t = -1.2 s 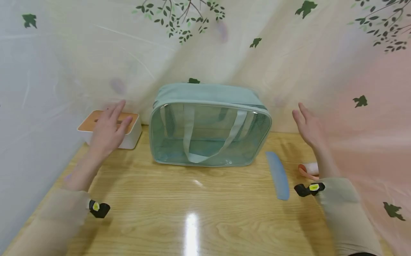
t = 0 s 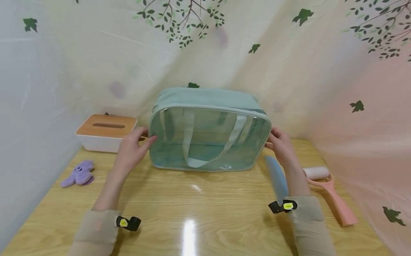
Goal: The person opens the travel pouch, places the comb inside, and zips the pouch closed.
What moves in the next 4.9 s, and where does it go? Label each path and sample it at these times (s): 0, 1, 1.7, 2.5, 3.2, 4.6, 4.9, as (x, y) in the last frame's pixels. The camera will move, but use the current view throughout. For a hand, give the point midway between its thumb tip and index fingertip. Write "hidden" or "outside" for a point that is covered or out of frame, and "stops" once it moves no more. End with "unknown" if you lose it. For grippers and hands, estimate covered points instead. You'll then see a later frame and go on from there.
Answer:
right hand: (262, 131) (258, 136) (264, 132) (268, 129) (271, 119) (258, 92) (250, 88)

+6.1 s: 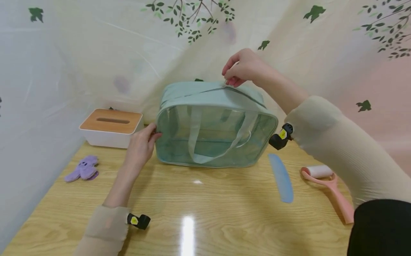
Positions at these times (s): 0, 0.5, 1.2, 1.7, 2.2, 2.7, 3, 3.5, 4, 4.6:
right hand: (224, 77) (206, 75) (184, 78) (177, 80) (181, 75) (214, 66) (241, 70) (277, 101) (283, 129) (283, 142)

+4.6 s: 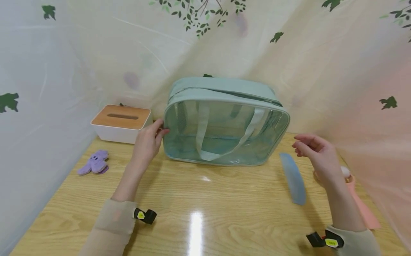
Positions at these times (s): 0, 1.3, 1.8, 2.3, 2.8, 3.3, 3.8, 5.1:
light blue comb: (293, 178) (293, 178) (293, 178) (289, 178) (290, 176) (291, 174) (294, 168) (315, 113)
right hand: (295, 141) (286, 158) (290, 163) (290, 167) (292, 166) (293, 166) (296, 161) (320, 117)

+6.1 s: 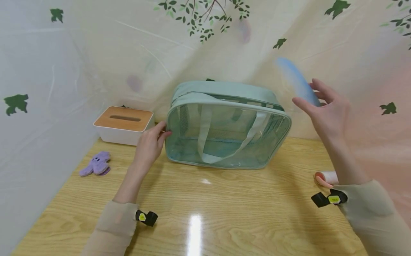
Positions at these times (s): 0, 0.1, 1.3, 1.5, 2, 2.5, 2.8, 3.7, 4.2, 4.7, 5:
light blue comb: (299, 82) (293, 80) (246, 77) (243, 79) (236, 90) (234, 94) (234, 95) (234, 97) (222, 150) stops
right hand: (304, 90) (300, 88) (258, 78) (253, 79) (246, 87) (244, 91) (243, 93) (243, 94) (244, 94) (241, 90) (236, 81)

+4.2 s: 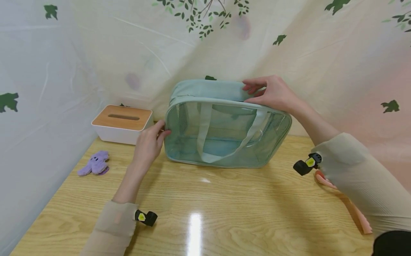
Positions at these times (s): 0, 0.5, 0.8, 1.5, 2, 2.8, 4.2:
right hand: (244, 92) (241, 88) (236, 79) (197, 69) (179, 79) (176, 93) (186, 91)

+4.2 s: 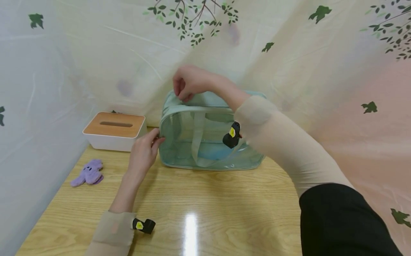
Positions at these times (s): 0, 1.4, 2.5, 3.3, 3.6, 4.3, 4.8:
right hand: (179, 97) (188, 89) (214, 86) (220, 86) (225, 86) (235, 88) (247, 91)

